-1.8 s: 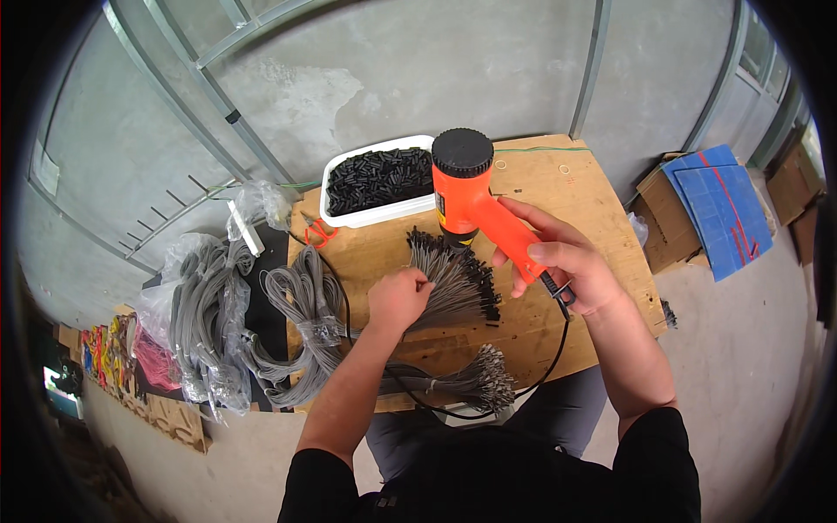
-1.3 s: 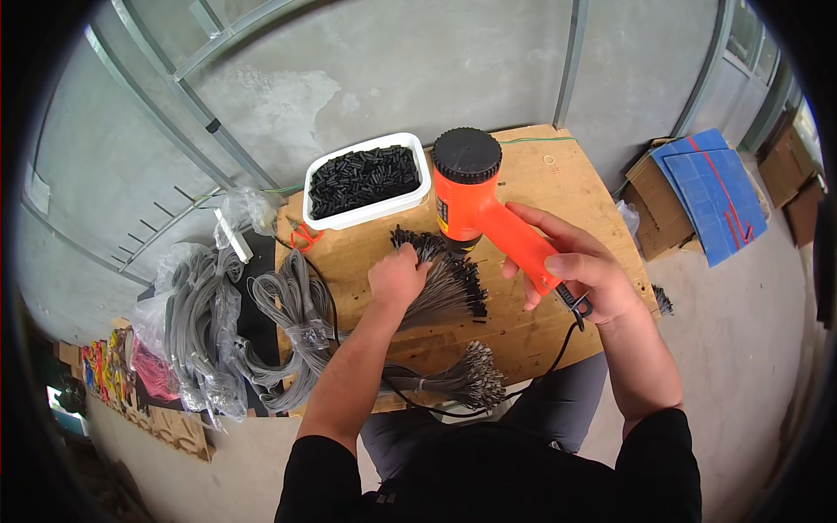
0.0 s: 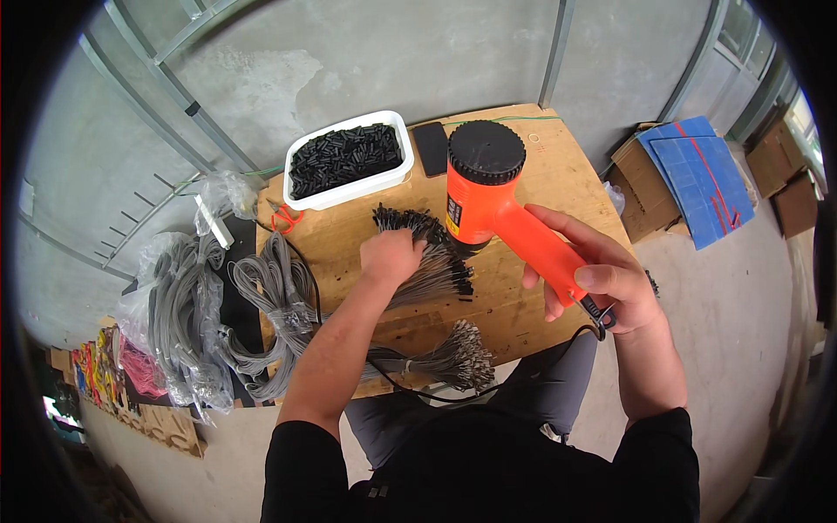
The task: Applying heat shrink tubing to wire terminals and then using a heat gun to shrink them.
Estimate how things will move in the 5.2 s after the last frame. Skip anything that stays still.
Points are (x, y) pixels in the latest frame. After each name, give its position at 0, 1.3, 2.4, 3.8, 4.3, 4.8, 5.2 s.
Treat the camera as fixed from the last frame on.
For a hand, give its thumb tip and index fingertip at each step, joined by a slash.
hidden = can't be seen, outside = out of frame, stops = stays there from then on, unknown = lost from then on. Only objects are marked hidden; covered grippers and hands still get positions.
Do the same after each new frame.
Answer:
orange heat gun with black cord: (500, 212) (500, 263) (705, 205) (515, 140) stops
grey wire bundle with black-sleeved tips: (429, 265) (429, 265) (429, 265) (407, 265) (414, 258) (377, 227) (436, 267)
left hand: (425, 247)/(406, 248) (369, 333)/(356, 336) (406, 332)/(408, 323) (379, 313)/(369, 281) (401, 293)/(393, 294) (379, 251)/(378, 240) (436, 288)/(420, 286)
right hand: (587, 279)/(532, 215) (597, 325)/(540, 260) (698, 259)/(687, 258) (544, 156)/(540, 127) (549, 269)/(550, 254) (534, 303)/(530, 299) (534, 309)/(529, 303)

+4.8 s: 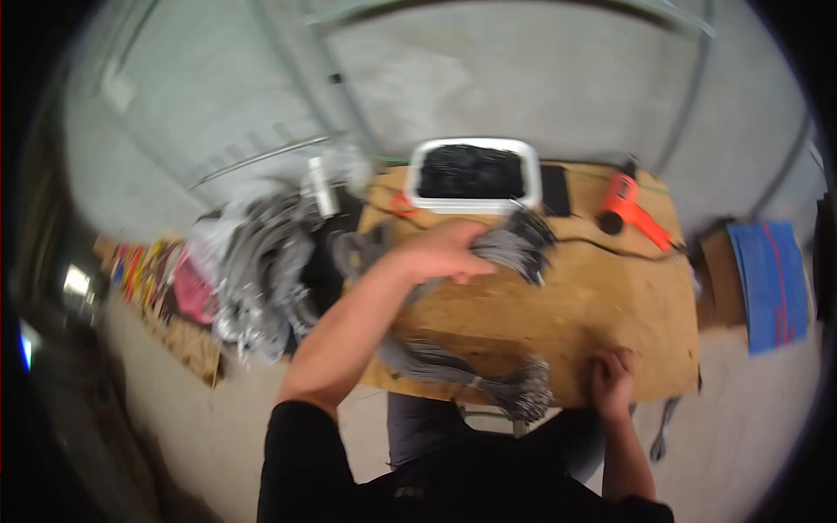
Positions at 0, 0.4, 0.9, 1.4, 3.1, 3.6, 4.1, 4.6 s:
grey wire bundle with black-sleeved tips: (507, 248) (535, 301) (468, 352) (441, 359) (444, 329) (454, 322) (457, 329) (451, 318)
left hand: (498, 270)/(497, 259) (526, 320)/(512, 313) (462, 343)/(467, 329) (450, 353)/(453, 339) (443, 314)/(447, 306) (457, 320)/(457, 311) (455, 322)/(457, 316) (452, 320)/(455, 305)

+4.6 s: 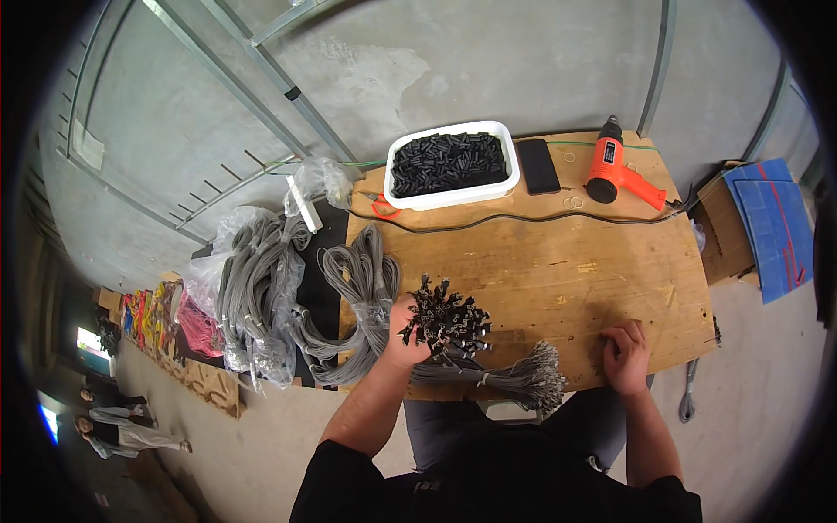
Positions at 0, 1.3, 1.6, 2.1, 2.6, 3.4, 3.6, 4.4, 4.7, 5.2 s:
grey wire bundle with black-sleeved tips: (443, 322) (525, 384) stops
grey wire bundle with bare metal terminals: (531, 379) (531, 372) (522, 378) (542, 324) (522, 337) (532, 312) (548, 312) (542, 298) (536, 290) (537, 272)
left hand: (447, 322)/(447, 305) (452, 383)/(452, 361) (472, 379)/(472, 361) (499, 349)/(490, 334) (482, 375)/(486, 326) (437, 358)/(431, 330) (472, 346)/(460, 329) (419, 326)/(424, 303) (391, 319)/(401, 299) (522, 295)/(511, 298)
right hand: (614, 342)/(610, 335) (546, 383)/(542, 354) (519, 397)/(508, 353) (524, 356)/(513, 289) (533, 355)/(528, 336) (544, 333)/(545, 321) (552, 333)/(552, 320) (559, 311)/(559, 297) (555, 304)/(552, 290) (546, 292)/(536, 262)

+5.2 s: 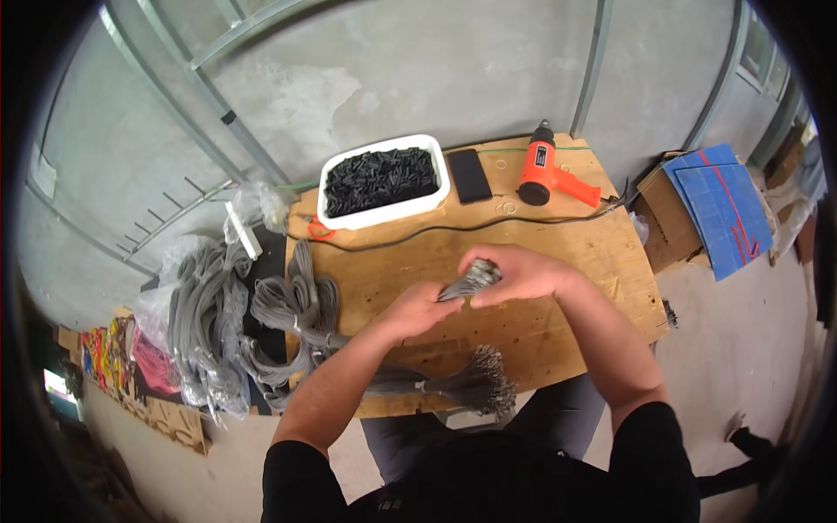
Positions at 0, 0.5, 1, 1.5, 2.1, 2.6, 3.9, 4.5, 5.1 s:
grey wire bundle with bare metal terminals: (473, 278) (469, 283) (450, 272) (460, 265) (435, 238) (432, 245) (444, 249) (459, 255) (454, 246)
left hand: (460, 303)/(450, 307) (480, 300)/(472, 303) (457, 291)/(461, 297) (463, 292)/(464, 296) (431, 251)/(443, 257) (442, 266)/(444, 261) (448, 272)/(452, 263) (469, 280)/(467, 286) (463, 259)/(466, 270)
right hand: (481, 297)/(469, 269) (453, 259)/(451, 264) (441, 295)/(434, 241) (451, 249)/(454, 252) (446, 249)/(445, 231) (452, 256)/(453, 242) (467, 245)/(469, 242) (457, 268)/(451, 238) (362, 186)/(355, 167)

